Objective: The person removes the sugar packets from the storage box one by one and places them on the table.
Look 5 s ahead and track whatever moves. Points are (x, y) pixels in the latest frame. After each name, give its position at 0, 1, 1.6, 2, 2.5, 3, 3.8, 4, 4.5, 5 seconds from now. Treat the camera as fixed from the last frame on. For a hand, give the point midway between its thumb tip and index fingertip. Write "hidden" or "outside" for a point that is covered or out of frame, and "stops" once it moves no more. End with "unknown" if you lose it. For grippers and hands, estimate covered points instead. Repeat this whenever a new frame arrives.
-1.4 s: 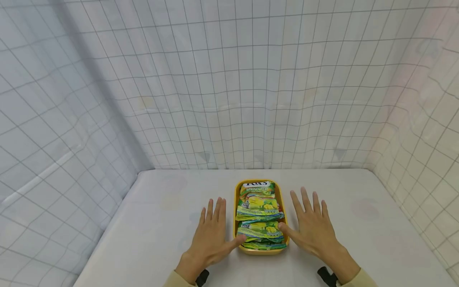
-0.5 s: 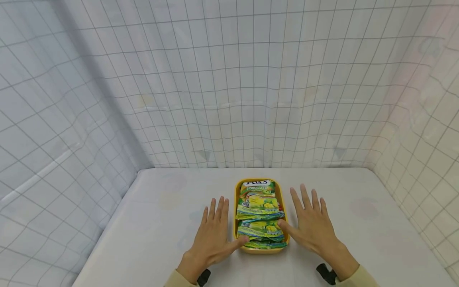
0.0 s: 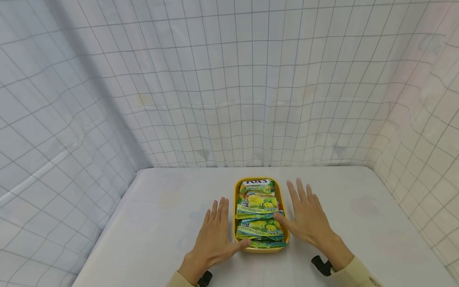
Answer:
left hand: (230, 218) (233, 220) (234, 225) (234, 226) (240, 227) stops
right hand: (275, 197) (266, 189) (261, 186) (258, 187) (257, 189) (257, 191) (261, 193) stops

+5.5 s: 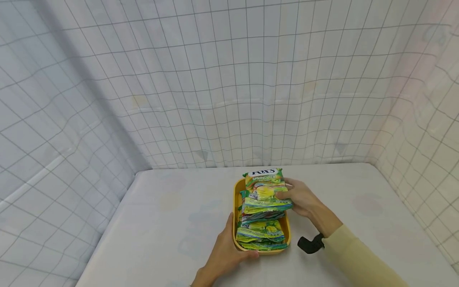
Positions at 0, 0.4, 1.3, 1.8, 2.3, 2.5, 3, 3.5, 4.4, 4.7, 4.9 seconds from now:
green and yellow Fox's candy packet: (265, 191) (275, 188) (300, 182) (304, 184) (302, 190) (302, 190) (299, 191) stops
right hand: (270, 185) (280, 183) (304, 179) (308, 180) (306, 186) (305, 187) (302, 188) (305, 188) (308, 184) (304, 182) (302, 181)

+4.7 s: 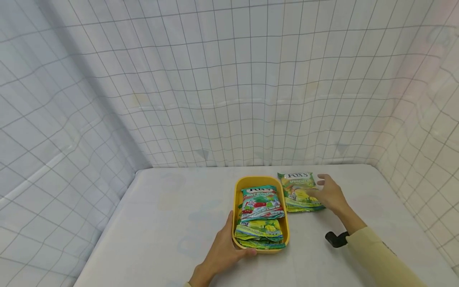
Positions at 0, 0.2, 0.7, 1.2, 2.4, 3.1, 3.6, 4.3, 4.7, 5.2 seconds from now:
right hand: (305, 183) (303, 181) (296, 179) (289, 178) (260, 187) (257, 188) (260, 190) (259, 192) (260, 194) (260, 196)

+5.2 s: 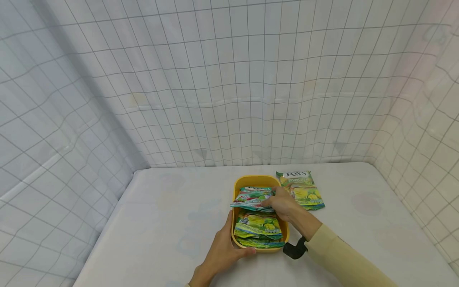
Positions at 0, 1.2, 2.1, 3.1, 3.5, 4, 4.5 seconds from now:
teal Fox's candy packet: (255, 199) (255, 201) (266, 196) (290, 189) (301, 188) (315, 186) (324, 184)
right hand: (259, 195) (254, 194) (265, 186) (290, 179) (300, 178) (313, 177) (320, 175)

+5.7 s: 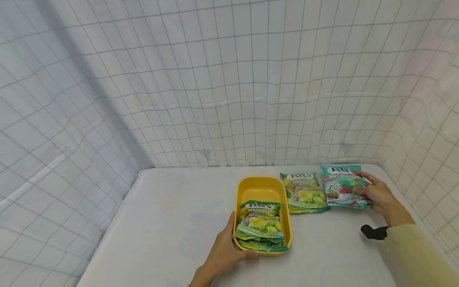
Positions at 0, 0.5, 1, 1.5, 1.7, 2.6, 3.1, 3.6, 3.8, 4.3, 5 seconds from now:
teal Fox's candy packet: (345, 187) (348, 189) (346, 191) (343, 192) (342, 192) (343, 194) stops
right hand: (342, 177) (347, 179) (344, 181) (342, 182) (341, 184) (342, 183) (342, 180) (330, 176) (326, 175) (316, 172) (300, 178)

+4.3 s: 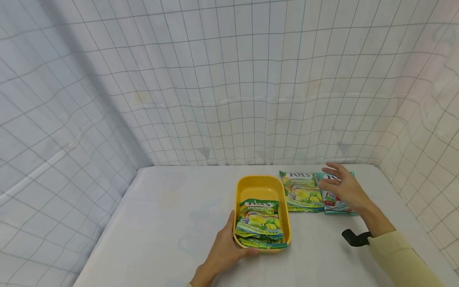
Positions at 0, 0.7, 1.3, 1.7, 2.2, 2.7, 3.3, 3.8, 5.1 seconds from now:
right hand: (314, 171) (298, 177) (281, 186) (274, 190) (266, 194) (259, 201) (263, 204) (259, 206) (259, 204)

